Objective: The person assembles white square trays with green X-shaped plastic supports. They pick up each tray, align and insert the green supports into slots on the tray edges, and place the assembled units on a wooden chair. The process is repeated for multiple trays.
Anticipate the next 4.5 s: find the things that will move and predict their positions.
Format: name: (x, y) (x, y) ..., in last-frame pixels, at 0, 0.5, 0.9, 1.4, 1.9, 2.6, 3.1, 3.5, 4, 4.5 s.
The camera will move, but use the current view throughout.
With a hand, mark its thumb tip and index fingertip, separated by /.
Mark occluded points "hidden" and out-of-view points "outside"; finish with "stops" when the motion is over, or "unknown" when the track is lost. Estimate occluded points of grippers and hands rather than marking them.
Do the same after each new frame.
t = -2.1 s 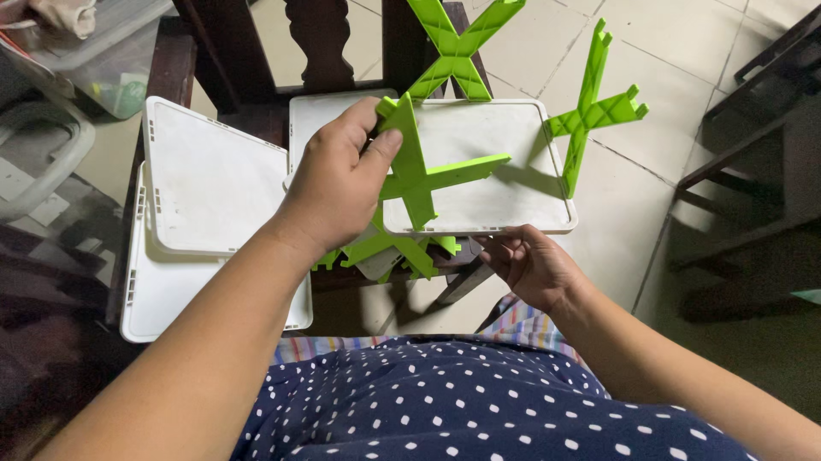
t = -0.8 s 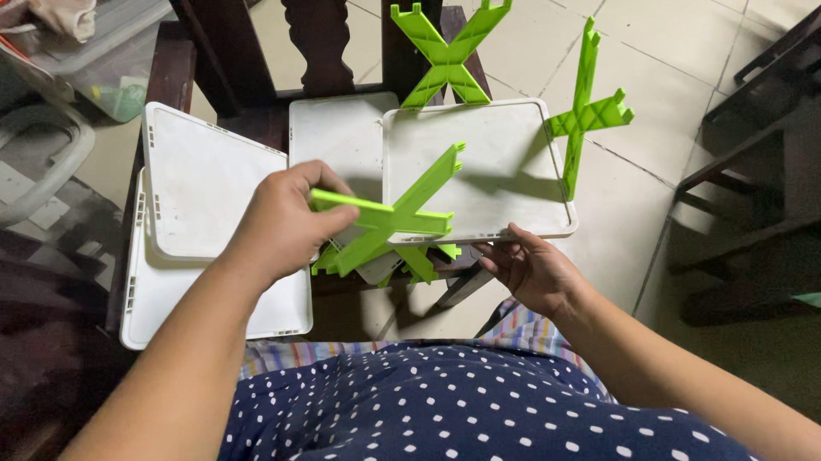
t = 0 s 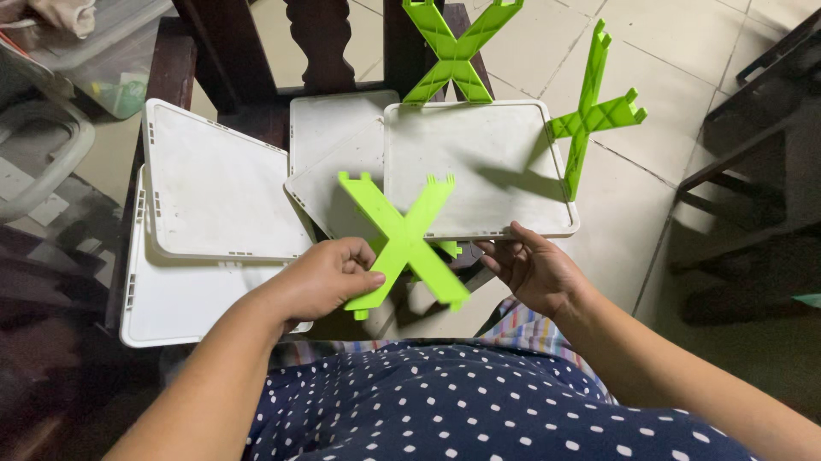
green X-shaped plastic support: (405, 237) (402, 174) (423, 176) (431, 185) (430, 184) (457, 173) (468, 175) (462, 171) (467, 173) (472, 178)
left hand: (384, 278)/(377, 277) (400, 227)/(392, 220) (411, 227)/(403, 218) (408, 229)/(399, 221) (406, 226)/(398, 213) (430, 212)/(423, 198) (441, 214)/(435, 197) (438, 211)/(432, 199) (442, 214)/(437, 203) (441, 211)/(439, 193)
right hand: (514, 223)/(509, 238) (516, 221)/(508, 234) (525, 215)/(493, 223) (527, 215)/(502, 229) (527, 213)/(508, 227) (537, 207)/(489, 222) stops

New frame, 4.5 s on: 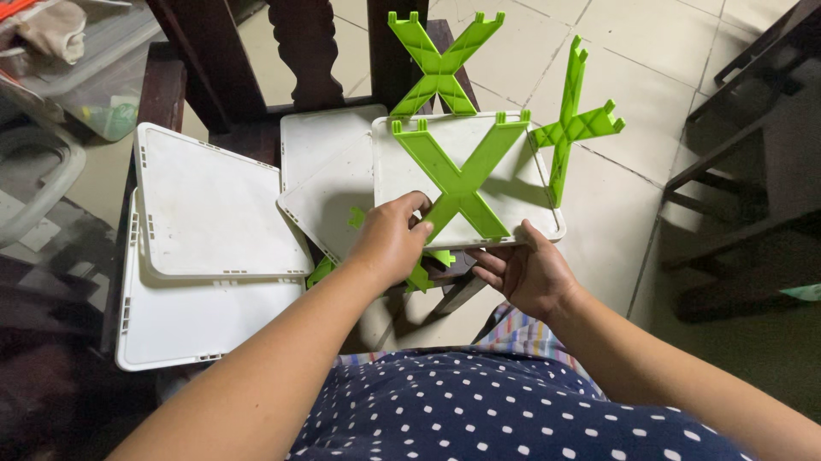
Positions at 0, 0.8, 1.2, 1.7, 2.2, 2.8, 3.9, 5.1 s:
green X-shaped plastic support: (459, 191) (457, 196) (464, 202) (427, 157) (388, 152) (326, 180) (414, 158) (428, 169)
white tray with two green supports attached: (467, 181) (467, 181) (466, 179) (431, 205) (411, 201) (413, 182) (415, 188) (419, 190)
left hand: (431, 224)/(428, 207) (422, 231)/(425, 211) (412, 231)/(434, 206) (412, 218)/(400, 198) (406, 213)/(405, 195) (360, 203)/(369, 191) (427, 214)/(413, 204) (437, 225)/(422, 216)
right hand: (526, 219)/(479, 236) (517, 223)/(480, 236) (510, 223)/(483, 239) (506, 182)/(485, 201) (504, 166)/(489, 189) (498, 175)/(483, 194) (450, 216)/(427, 213) (450, 221)/(429, 210)

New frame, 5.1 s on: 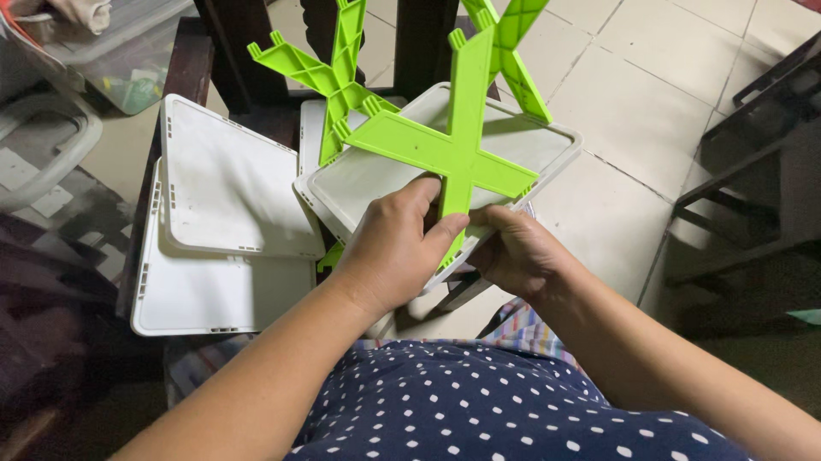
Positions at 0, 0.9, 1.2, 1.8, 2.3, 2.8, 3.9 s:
green X-shaped plastic support: (459, 159) (460, 175) (449, 188) (428, 187) (435, 176) (438, 172) (445, 218)
white tray with two green supports attached: (443, 182) (438, 198) (434, 203) (443, 186) (439, 199) (436, 180) (435, 184)
left hand: (464, 216)/(449, 205) (483, 207)/(470, 202) (487, 185)/(492, 188) (467, 192)/(467, 211) (472, 199)/(469, 194) (476, 183)/(478, 197) (474, 237)/(469, 224)
right hand: (472, 215)/(451, 203) (472, 213)/(444, 208) (468, 229)/(447, 216) (477, 219)/(453, 211) (507, 168)/(472, 191) (553, 155)/(476, 170) (527, 176)/(464, 195)

